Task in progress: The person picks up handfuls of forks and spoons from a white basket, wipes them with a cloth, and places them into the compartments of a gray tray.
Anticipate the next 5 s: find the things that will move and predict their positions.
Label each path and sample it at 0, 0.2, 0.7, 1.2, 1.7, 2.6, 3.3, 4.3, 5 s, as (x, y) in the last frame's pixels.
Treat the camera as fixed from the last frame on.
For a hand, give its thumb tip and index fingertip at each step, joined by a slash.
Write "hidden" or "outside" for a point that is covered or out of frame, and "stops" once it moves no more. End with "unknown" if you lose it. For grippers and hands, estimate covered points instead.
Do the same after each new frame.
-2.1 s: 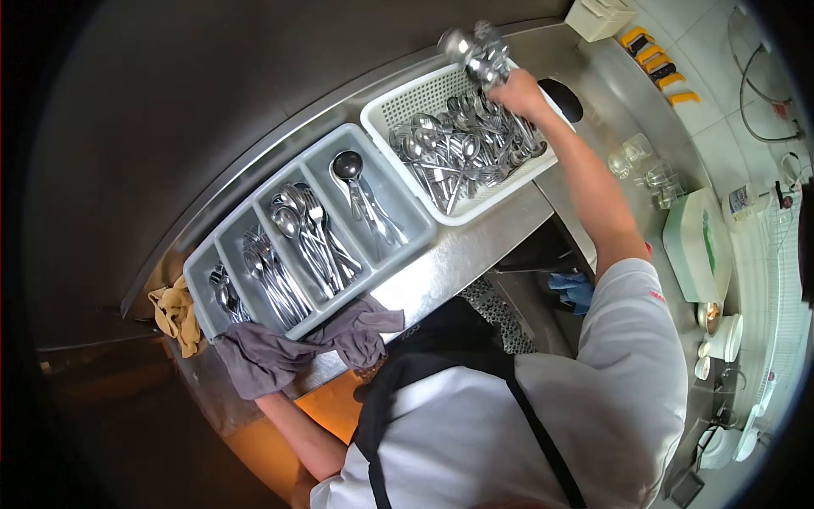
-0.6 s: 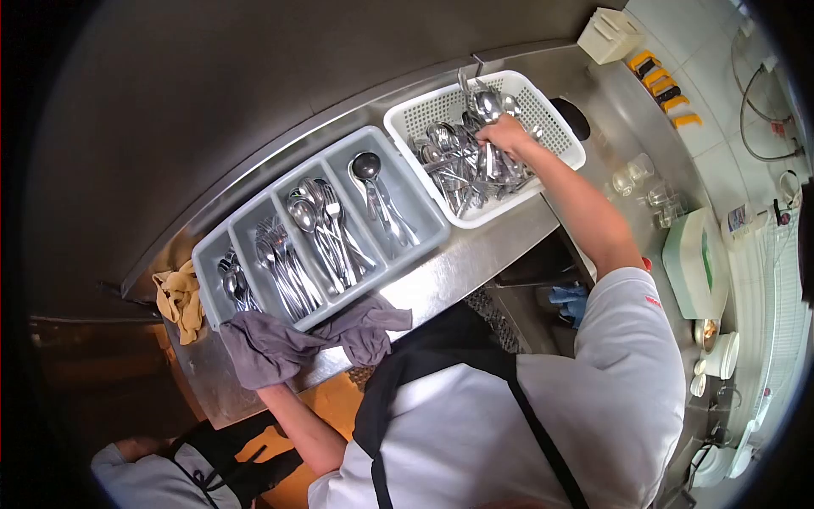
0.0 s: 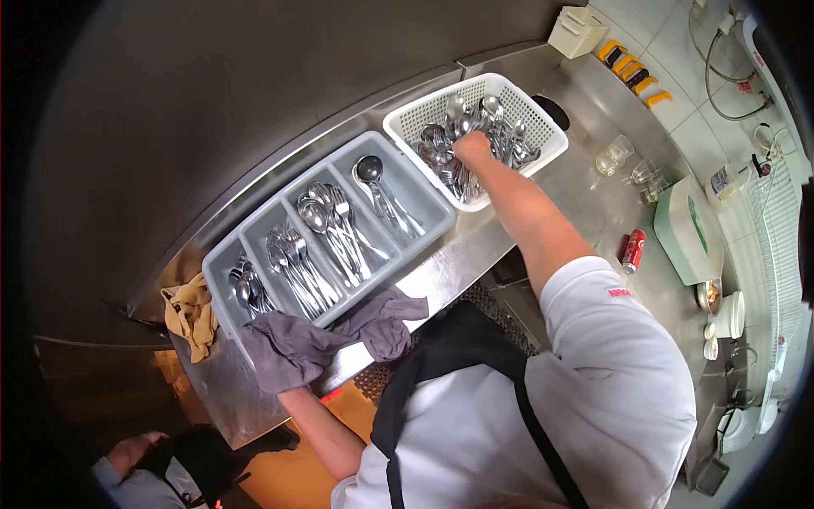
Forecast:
purple-gray cloth: (318, 344) (320, 343) (321, 339) (319, 340) (320, 342) (337, 340) (402, 248) (424, 248) (418, 362)
bunch of steel forks and spoons: (468, 130) (477, 108) (495, 117) (486, 118) (504, 90) (534, 91) (528, 113) (534, 97) (456, 320)
left hand: (255, 336)/(262, 323) (253, 335)/(268, 320) (251, 329)/(269, 320) (253, 337)/(267, 322) (254, 334)/(265, 322) (274, 338)/(285, 321) (390, 209)/(385, 203) (411, 232)/(410, 229) (451, 366)/(448, 347)
right hand: (460, 143)/(466, 144) (472, 130)/(472, 135) (499, 132)/(518, 117) (492, 135)/(509, 114) (497, 108)/(522, 89) (510, 94)/(517, 90) (512, 103)/(521, 95) (514, 95)/(518, 91) (428, 351)/(432, 330)

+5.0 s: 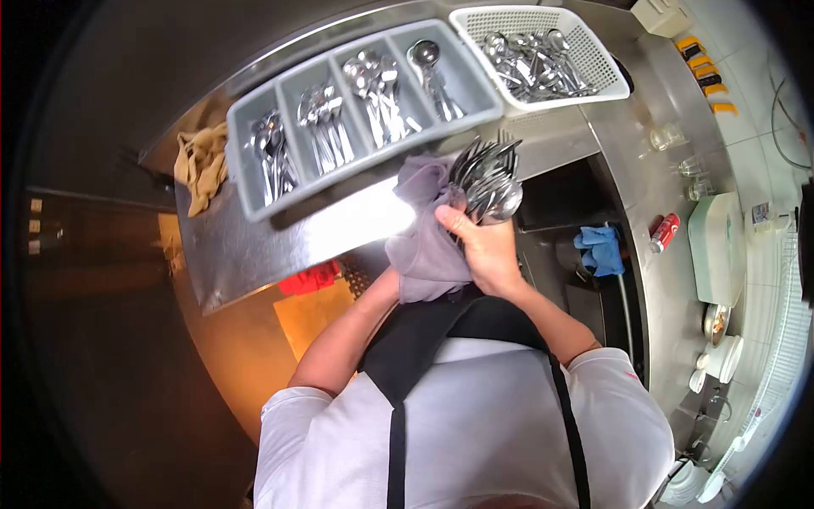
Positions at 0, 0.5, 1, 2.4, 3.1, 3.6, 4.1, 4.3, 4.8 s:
purple-gray cloth: (426, 235) (367, 320) (386, 312) (385, 314) (391, 313) (389, 312) (385, 321) (382, 324) (338, 302)
bunch of steel forks and spoons: (485, 185) (371, 248) (396, 231) (394, 248) (397, 245) (394, 248) (391, 251) (385, 253) (256, 247)
large steel serving spoon: hidden (356, 224) (388, 210) (388, 218) (383, 207) (376, 211) (379, 208) (370, 212) hidden
left hand: (462, 249)/(464, 229) (394, 317)/(394, 287) (424, 291)/(420, 266) (399, 269)/(410, 240) (434, 286)/(428, 254) (440, 285)/(433, 254) (423, 280)/(407, 252) (429, 294)/(417, 258) (290, 299)/(269, 278)
right hand: (444, 209)/(454, 191) (350, 299)/(366, 265) (377, 273)/(393, 229) (392, 264)/(411, 178) (462, 215)/(435, 169) (415, 220)/(422, 215) (398, 241)/(415, 186) (398, 248)/(411, 188) (384, 274)/(356, 238)

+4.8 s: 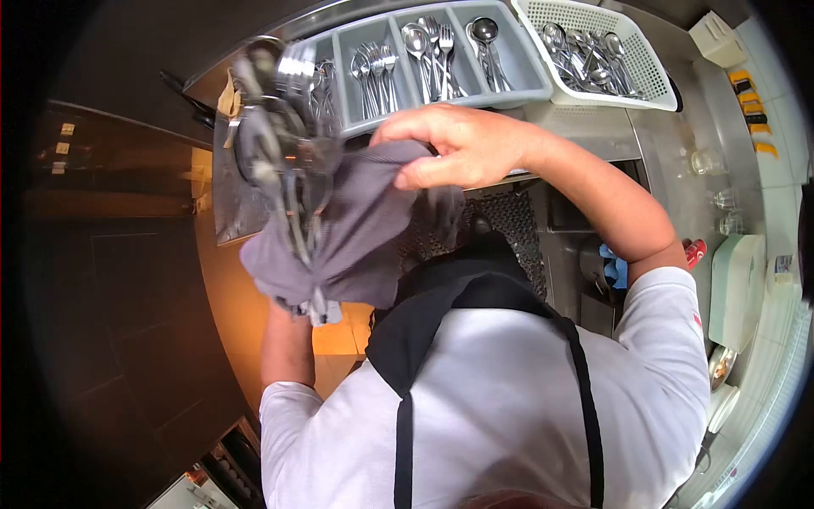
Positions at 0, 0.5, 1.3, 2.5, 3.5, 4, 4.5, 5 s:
purple-gray cloth: (356, 229) (298, 207) (433, 169) (370, 222) (355, 197) (363, 202) (325, 215) (323, 208)
bunch of steel forks and spoons: (286, 165) (139, 196) (339, 160) (348, 169) (326, 153) (330, 157) (280, 174) (284, 177)
large steel serving spoon: hidden hidden (307, 117) (331, 128) (316, 122) (310, 128) (253, 151) (262, 149)
left hand: (309, 222)/(292, 199) (214, 241)/(202, 232) (377, 207)/(378, 206) (380, 238)/(385, 235) (377, 220)/(379, 223) (380, 215)/(383, 209) (337, 217)/(337, 210) (342, 226)/(342, 223)
right hand: (409, 201)/(388, 166) (483, 191)/(476, 177) (457, 152)/(448, 144) (381, 146)/(378, 145) (354, 157)/(351, 152) (359, 150)/(357, 154) (318, 144)/(311, 147) (311, 143)/(310, 137)

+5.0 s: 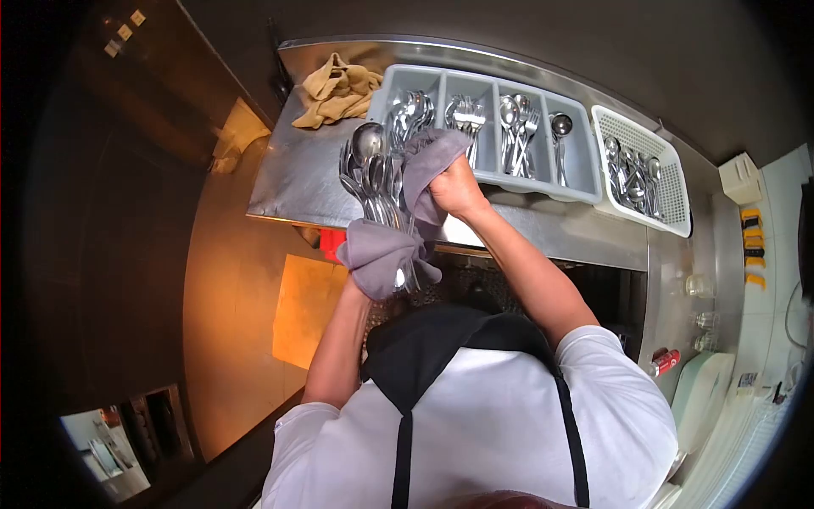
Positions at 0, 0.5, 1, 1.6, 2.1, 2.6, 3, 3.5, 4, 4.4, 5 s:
purple-gray cloth: (404, 229) (441, 226) (468, 214) (472, 220) (482, 237) (497, 234) (507, 233) (517, 236) (496, 241) (483, 235) (454, 258)
bunch of steel forks and spoons: (378, 185) (422, 175) (457, 159) (459, 169) (479, 194) (494, 178) (507, 191) (493, 213) (493, 194) (477, 179) (430, 211)
large steel serving spoon: (369, 149) (417, 140) (457, 126) (466, 139) (482, 163) (500, 144) (520, 158) (501, 185) (499, 162) (482, 148) (428, 182)
left hand: (415, 252)/(415, 249) (440, 245)/(439, 241) (470, 235)/(471, 222) (469, 240)/(473, 236) (484, 258)/(489, 257) (500, 247)/(503, 241) (511, 244)/(509, 244) (481, 273)/(474, 270) (507, 256)/(502, 255) (495, 241)/(492, 242) (455, 279)/(456, 267)
right hand: (418, 167)/(417, 161) (472, 170)/(471, 162) (492, 183)/(488, 173) (500, 175)/(496, 167) (526, 159)/(524, 158) (546, 185)/(537, 180) (547, 176)/(544, 169) (591, 150)/(584, 148) (527, 197)/(523, 191) (508, 214)/(501, 214) (483, 175)/(475, 184)

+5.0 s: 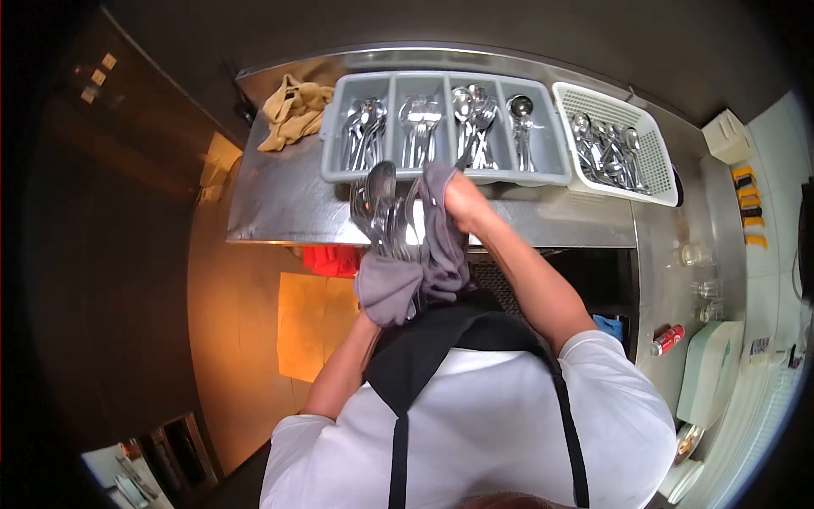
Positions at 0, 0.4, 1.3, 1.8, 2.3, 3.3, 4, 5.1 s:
purple-gray cloth: (413, 261) (387, 258) (424, 234) (438, 226) (438, 230) (414, 258) (350, 249) (376, 237)
bunch of steel forks and spoons: (385, 216) (368, 213) (415, 174) (405, 191) (409, 183) (407, 204) (321, 195) (355, 185)
large steel serving spoon: (380, 188) (366, 176) (418, 147) (408, 160) (404, 151) (414, 176) (315, 168) (352, 156)
left hand: (419, 281)/(419, 269) (406, 279)/(408, 269) (440, 246)/(440, 242) (431, 258)/(432, 257) (441, 239)/(440, 241) (433, 273)/(433, 269) (370, 248)/(365, 252) (392, 239)/(389, 242)
right hand: (430, 174)/(424, 183) (397, 213)/(393, 202) (447, 206)/(439, 204) (481, 144)/(468, 140) (474, 183)/(459, 181) (441, 189)/(431, 184) (355, 202)/(350, 199) (389, 204)/(382, 200)

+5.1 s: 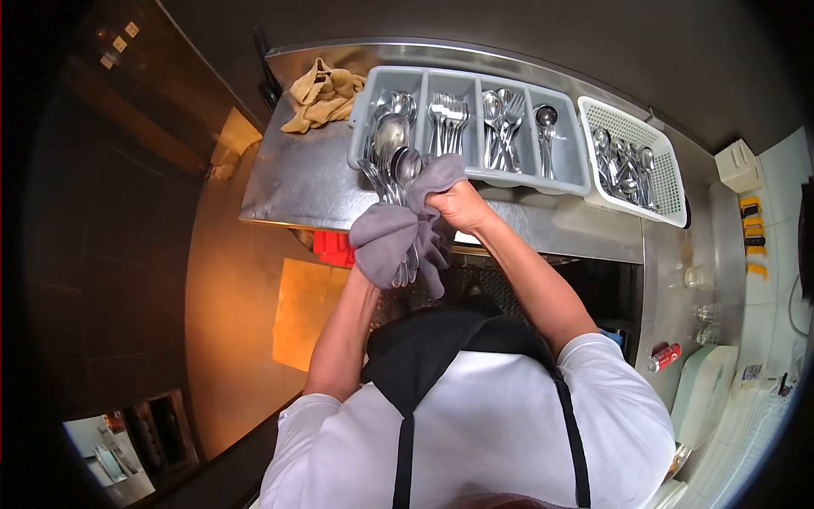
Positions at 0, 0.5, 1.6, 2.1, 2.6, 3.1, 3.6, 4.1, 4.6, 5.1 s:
purple-gray cloth: (404, 227) (416, 232) (417, 233) (379, 238) (377, 236) (369, 242) (393, 232) (440, 218) (445, 224) (458, 235)
bunch of steel forks and spoons: (389, 172) (404, 178) (394, 177) (350, 181) (344, 180) (349, 189) (370, 195) (429, 173) (435, 174) (460, 197)
large steel serving spoon: (389, 143) (411, 147) (409, 145) (326, 165) (323, 160) (323, 174) (410, 162) (542, 114) stops
left hand: (421, 229)/(417, 232) (427, 243)/(427, 242) (425, 238)/(427, 234) (389, 240)/(387, 239) (383, 240)/(384, 237) (383, 242)/(382, 248) (395, 251)/(398, 243) (459, 223)/(453, 224) (464, 222)/(463, 219) (462, 249)/(465, 241)
right hand: (420, 195)/(413, 190) (454, 159)/(446, 158) (451, 172)/(440, 174) (392, 171)/(384, 173) (403, 178)/(394, 186) (380, 166)/(375, 164) (427, 156)/(423, 157) (483, 154)/(472, 161) (483, 183)/(470, 185) (489, 166)/(486, 165)

